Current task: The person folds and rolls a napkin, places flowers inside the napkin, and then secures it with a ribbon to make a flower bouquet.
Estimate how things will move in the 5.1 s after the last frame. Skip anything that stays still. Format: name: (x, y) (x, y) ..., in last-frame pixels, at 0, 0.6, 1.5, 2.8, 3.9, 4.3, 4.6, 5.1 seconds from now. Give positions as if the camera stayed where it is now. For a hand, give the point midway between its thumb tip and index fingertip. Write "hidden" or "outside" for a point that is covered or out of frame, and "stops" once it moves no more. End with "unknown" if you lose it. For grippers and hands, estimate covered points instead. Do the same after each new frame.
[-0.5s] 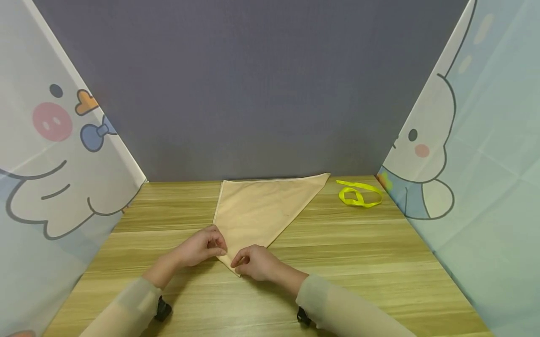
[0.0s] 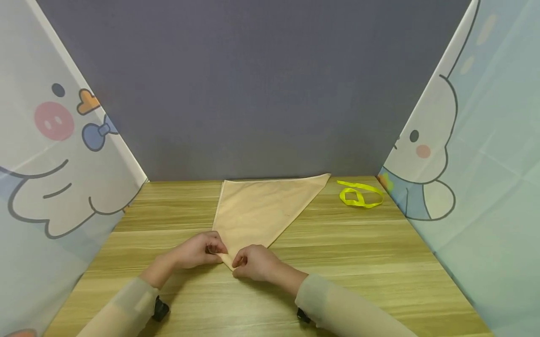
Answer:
left hand: (220, 265) (222, 270) (227, 266) (228, 268) (230, 262) stops
right hand: (230, 279) (232, 286) (237, 280) (240, 283) (242, 277) stops

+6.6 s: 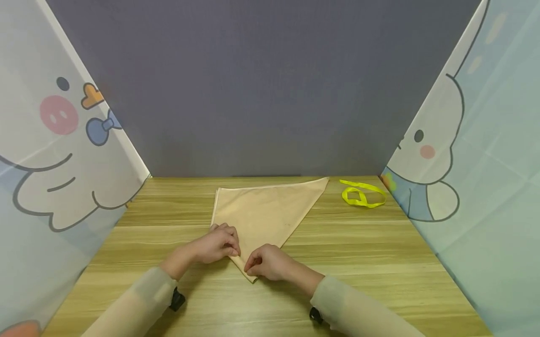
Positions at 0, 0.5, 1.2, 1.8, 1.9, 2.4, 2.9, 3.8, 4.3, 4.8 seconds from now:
left hand: (234, 262) (235, 263) (237, 272) (241, 275) (242, 273) (243, 268) (242, 276) (248, 274) (247, 272) (247, 277)
right hand: (244, 280) (245, 279) (247, 288) (253, 289) (254, 287) (257, 283) (259, 285) stops

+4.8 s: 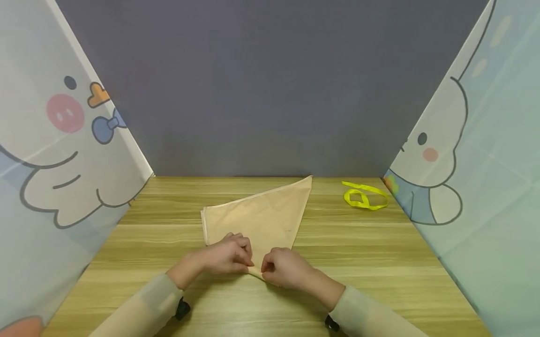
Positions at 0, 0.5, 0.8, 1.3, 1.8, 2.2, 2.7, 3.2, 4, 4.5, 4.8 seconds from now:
left hand: (248, 277) (248, 275) (247, 278) (248, 273) (248, 273) (248, 277) (247, 273) (242, 269) (244, 263) (247, 263) (246, 268)
right hand: (262, 282) (260, 287) (261, 287) (265, 284) (269, 280) (270, 284) (275, 287) (277, 285) (277, 280) (277, 280) (273, 276)

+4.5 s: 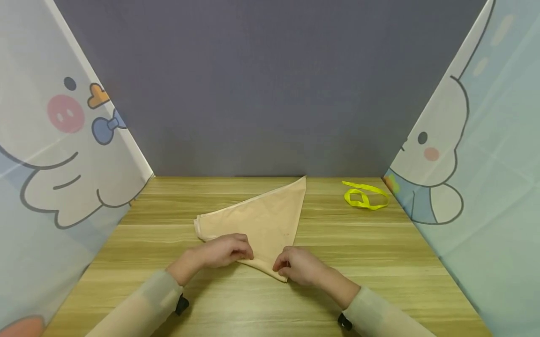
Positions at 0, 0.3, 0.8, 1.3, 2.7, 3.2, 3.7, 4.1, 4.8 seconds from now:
left hand: (246, 263) (246, 268) (249, 271) (262, 284) (261, 273) (259, 275) (259, 274) (258, 277) (257, 268)
right hand: (276, 280) (273, 276) (270, 281) (284, 290) (285, 273) (285, 275) (285, 274) (284, 280) (285, 269)

